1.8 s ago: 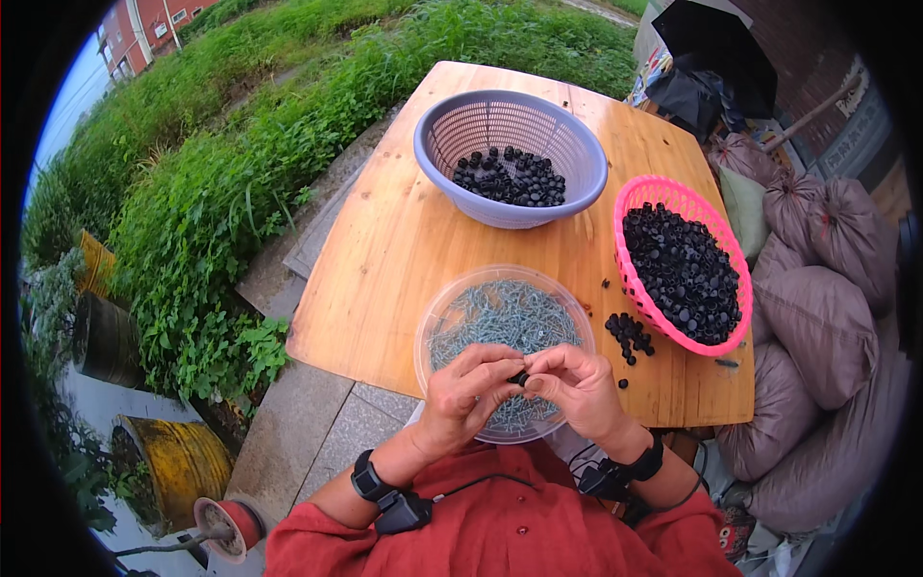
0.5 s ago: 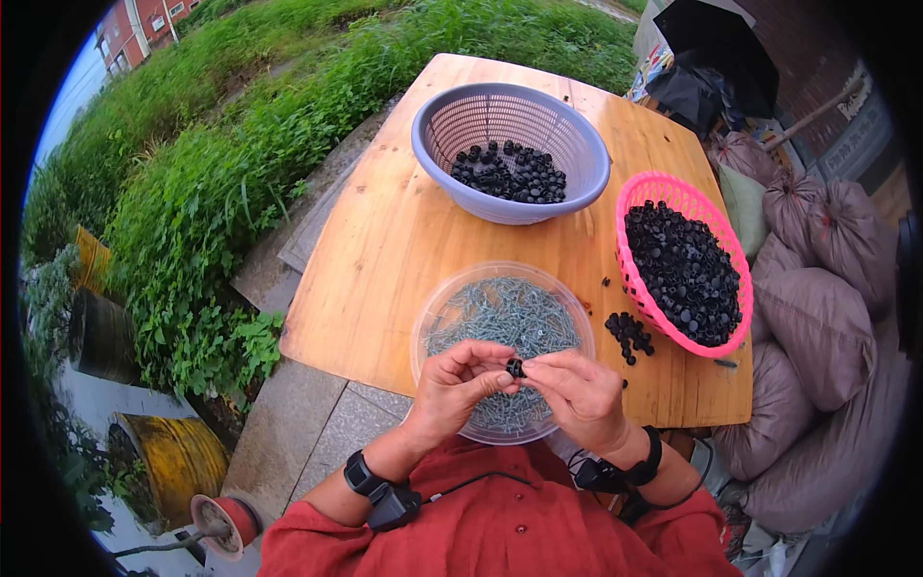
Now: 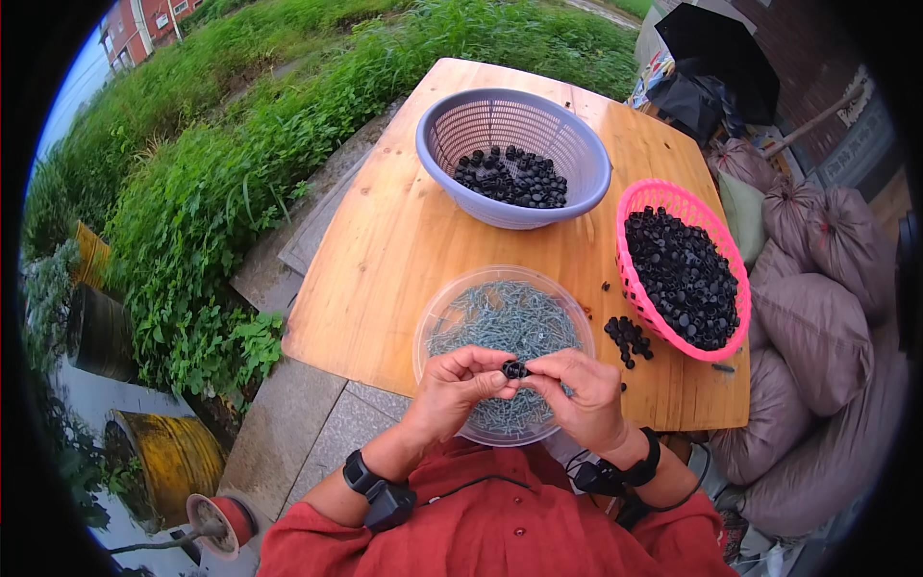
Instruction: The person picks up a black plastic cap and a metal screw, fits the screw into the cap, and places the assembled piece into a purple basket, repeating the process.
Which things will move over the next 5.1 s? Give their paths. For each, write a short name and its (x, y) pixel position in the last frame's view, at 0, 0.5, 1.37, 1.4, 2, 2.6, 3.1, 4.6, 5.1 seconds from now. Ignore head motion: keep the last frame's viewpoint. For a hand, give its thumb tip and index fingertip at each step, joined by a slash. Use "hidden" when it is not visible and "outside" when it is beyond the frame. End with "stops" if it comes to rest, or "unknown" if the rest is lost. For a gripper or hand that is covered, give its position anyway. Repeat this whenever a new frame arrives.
black plastic cap: (513, 369) (515, 371) (510, 373) (510, 373) (512, 372) (515, 378) (511, 356) (542, 367) (543, 381)
left hand: (501, 376)/(508, 356) (503, 378)/(510, 359) (504, 381)/(510, 367) (504, 380)/(510, 367) (502, 380)/(508, 361) (505, 385)/(512, 370) (506, 362)/(509, 347) (545, 387)/(533, 370) (545, 401)/(535, 379)
right hand: (534, 379)/(535, 365) (535, 381)/(535, 367) (536, 373)/(524, 370) (534, 373)/(524, 369) (522, 369)/(521, 358) (527, 381)/(506, 366) (513, 364)/(505, 349) (542, 386)/(547, 374) (539, 393)/(550, 382)

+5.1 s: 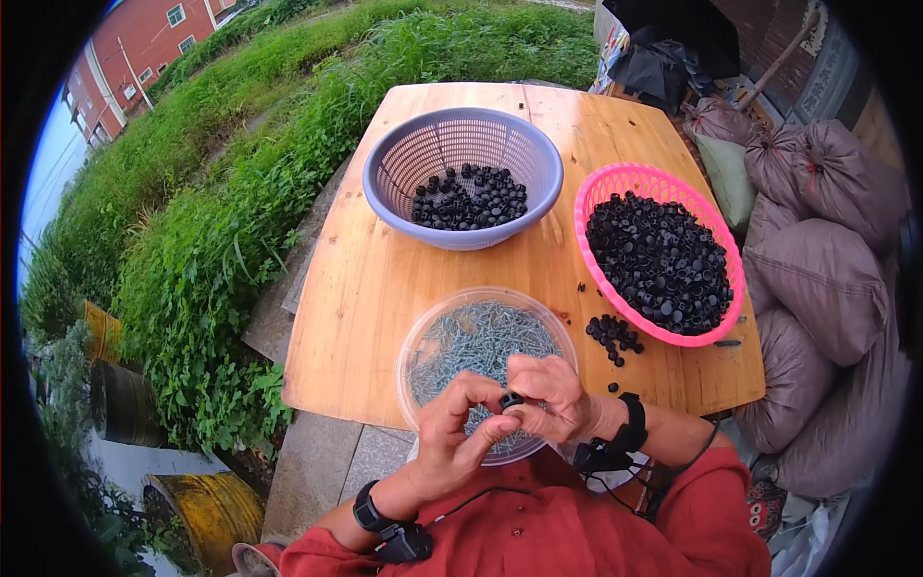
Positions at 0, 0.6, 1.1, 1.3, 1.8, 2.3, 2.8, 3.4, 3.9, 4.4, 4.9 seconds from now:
black plastic cap: (511, 401) (520, 384) (518, 384) (522, 378) (509, 374) (479, 394) (496, 401) (490, 394) (483, 390) (482, 395) (488, 397)
small black plastic insert: hidden hidden hidden hidden hidden (518, 391) (517, 399) (524, 389) (534, 375) (546, 385) (551, 379)
small metal screw: hidden hidden hidden hidden hidden (508, 397) (508, 400) (518, 390) (533, 394) (549, 399) (553, 401)
left hand: (515, 420)/(501, 400) (520, 396)/(519, 375) (519, 393)/(518, 374) (522, 386)/(520, 367) (509, 384)/(506, 365) (475, 405)/(479, 377) (498, 415)/(500, 390) (506, 396)/(508, 391) (508, 388)/(510, 384) (506, 389)/(506, 387) (515, 395)/(515, 397)
right hand: (507, 414)/(519, 400) (525, 392)/(522, 401) (533, 377)/(516, 394) (539, 387)/(533, 380) (530, 382)/(525, 372) (526, 394)/(518, 376) (527, 400)/(524, 388) (533, 396)/(530, 378) (543, 375)/(531, 370) (552, 380)/(541, 370) (534, 397)/(537, 390)

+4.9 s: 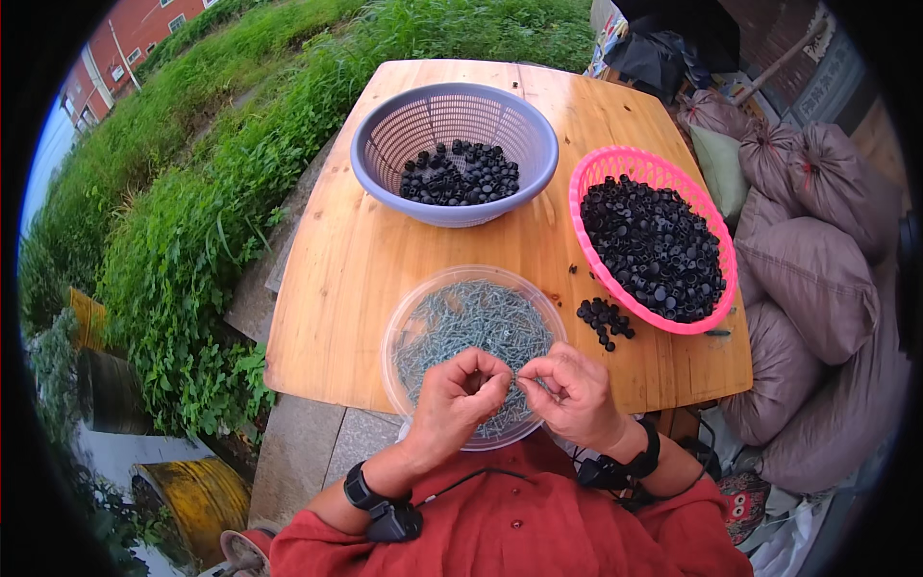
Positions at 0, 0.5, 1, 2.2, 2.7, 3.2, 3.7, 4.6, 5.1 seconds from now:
black plastic cap: (477, 381) (465, 376) (475, 379) (502, 389) (504, 390) (502, 377) (504, 375) (500, 373) (497, 372)
small black plastic insert: (542, 363) (546, 358) (543, 367) (530, 380) (531, 381) (528, 369) (529, 366) (511, 370) (509, 368)
small metal screw: (545, 387) hidden hidden (526, 401) (524, 389) (522, 379) (520, 368) hidden hidden
left hand: (505, 379)/(505, 382) (495, 367)/(495, 370) (503, 372)/(505, 373) (513, 385)/(510, 380) (515, 383)/(513, 380) (516, 374)/(515, 370) (514, 380)/(514, 366) (485, 375)/(499, 354) (479, 374)/(493, 353)
right hand: (525, 382)/(528, 374) (546, 355)/(528, 342) (551, 369)/(540, 351) (538, 385)/(530, 369) (536, 380)/(531, 370) (540, 368)/(526, 362) (533, 376)/(527, 360) (526, 378)/(520, 363) (524, 376)/(518, 360)

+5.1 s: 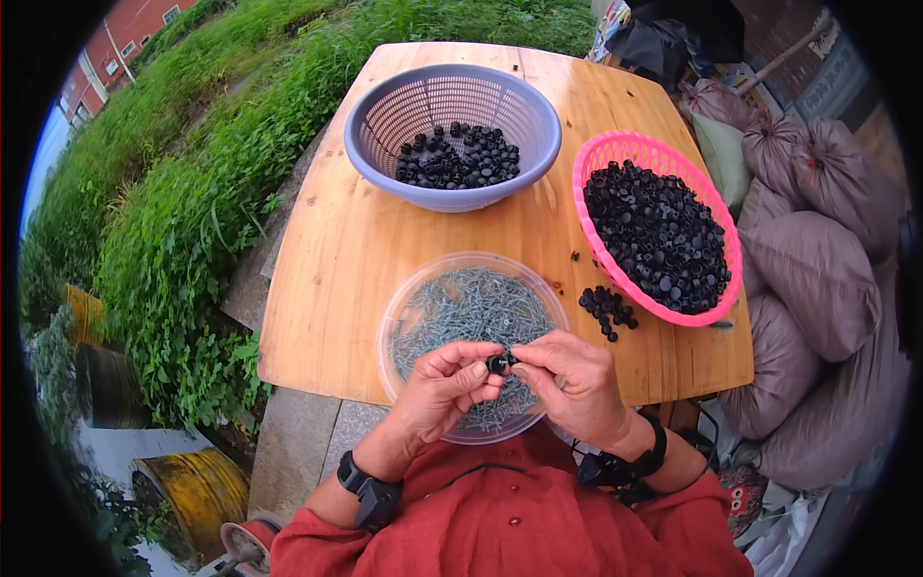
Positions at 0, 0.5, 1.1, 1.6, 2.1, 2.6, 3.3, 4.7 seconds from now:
black plastic cap: (498, 364) (498, 369) (496, 372) (494, 371) (496, 367) (490, 371) (482, 341) (491, 365)
left hand: (479, 365)/(494, 343) (482, 371)/(499, 352) (483, 374)/(498, 358) (482, 373)/(499, 360) (485, 373)/(499, 353) (480, 378)/(495, 353) (471, 344)/(482, 322) (480, 366)/(498, 348)
right hand: (526, 367)/(521, 352) (520, 371)/(512, 356) (520, 374)/(506, 366) (515, 370)/(501, 365) (509, 370)/(506, 361) (502, 379)/(479, 355) (523, 353)/(495, 334) (526, 376)/(530, 358)

